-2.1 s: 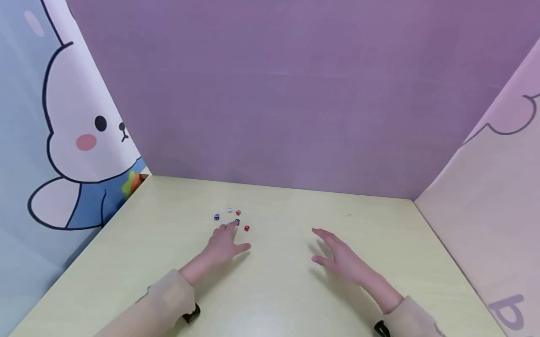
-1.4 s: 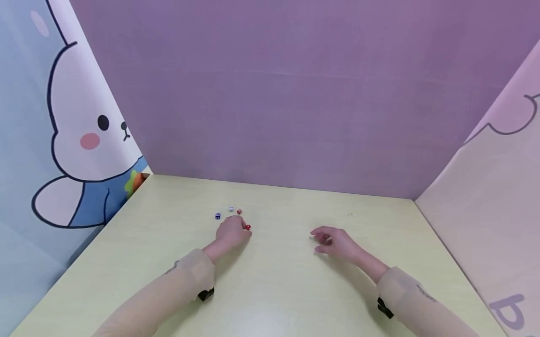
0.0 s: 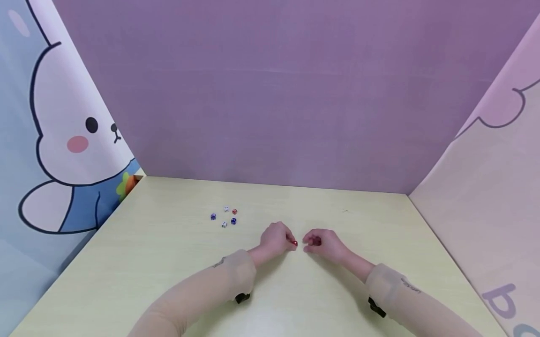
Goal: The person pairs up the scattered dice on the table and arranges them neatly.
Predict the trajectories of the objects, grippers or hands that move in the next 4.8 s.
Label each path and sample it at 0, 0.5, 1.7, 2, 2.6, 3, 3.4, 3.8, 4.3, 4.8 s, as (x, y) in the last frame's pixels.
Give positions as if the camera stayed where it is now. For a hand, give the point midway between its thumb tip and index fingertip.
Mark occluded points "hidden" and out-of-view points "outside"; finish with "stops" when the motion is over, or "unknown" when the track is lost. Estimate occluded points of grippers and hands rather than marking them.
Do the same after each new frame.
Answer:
light red die: (235, 212) (235, 212) (235, 212) (235, 211) (250, 213) (264, 218) (280, 233) (290, 240) (299, 243) (298, 244)
left hand: (294, 247) (301, 247) (235, 212) (233, 213) (247, 215) (263, 220) (278, 235) (287, 242) (297, 245) (289, 242)

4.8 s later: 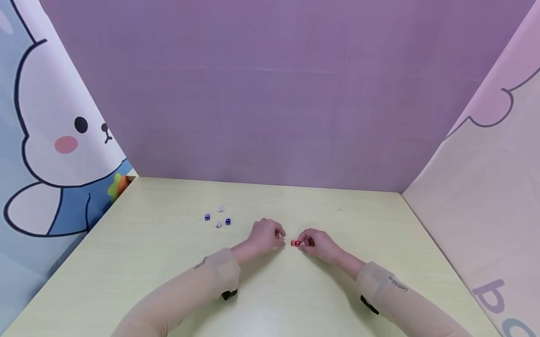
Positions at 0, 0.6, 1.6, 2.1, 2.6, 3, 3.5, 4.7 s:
blue die: (228, 222) hidden (233, 222) (248, 230) (265, 247) (280, 252) (296, 252) (298, 251)
left hand: (283, 241) (241, 226) (230, 223) (246, 232) (263, 248) (278, 254) (293, 255) (250, 229)

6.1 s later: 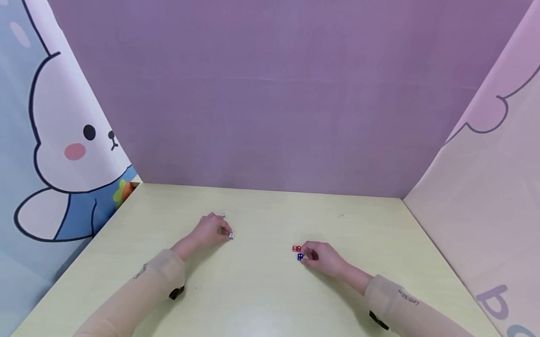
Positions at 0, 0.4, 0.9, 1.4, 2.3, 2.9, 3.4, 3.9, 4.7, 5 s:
white die: (231, 236) (243, 241) (261, 250) (280, 255) (295, 256) stops
left hand: (229, 239) (241, 243) (258, 253) (277, 258) (291, 258) (264, 238) (233, 217) (221, 213) (224, 216) (230, 219)

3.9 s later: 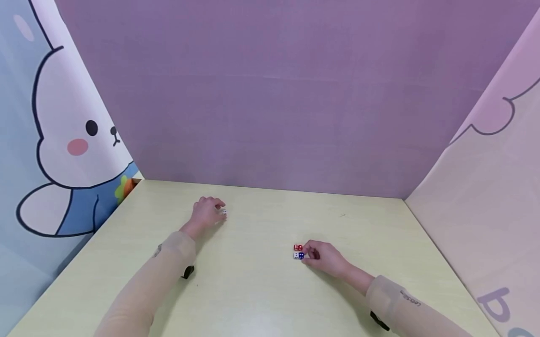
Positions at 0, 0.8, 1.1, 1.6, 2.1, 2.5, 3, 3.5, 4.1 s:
white die: (224, 212) (228, 212) (234, 215) (242, 221) (252, 230) (257, 239) (266, 253) (282, 263) (300, 265)
left hand: (223, 211) (226, 214) (232, 217) (241, 224) (251, 234) (256, 242) (264, 257) (280, 267) (298, 271)
right hand: (301, 260) (301, 260) (301, 260) (301, 260) (302, 260) (304, 261) (306, 267) (306, 271) (304, 272)

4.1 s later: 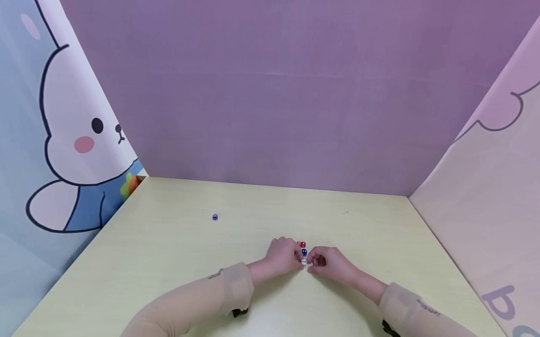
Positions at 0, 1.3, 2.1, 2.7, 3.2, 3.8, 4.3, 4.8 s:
white die: (299, 252) (299, 252) (286, 249) (294, 259) (302, 261) stops
left hand: (301, 267) (288, 252) (286, 252) (293, 262) (300, 264) (252, 230) (215, 215) (218, 218)
right hand: (307, 268) (306, 265) (306, 265) (306, 266) (307, 266) (309, 263) (309, 255) (309, 255)

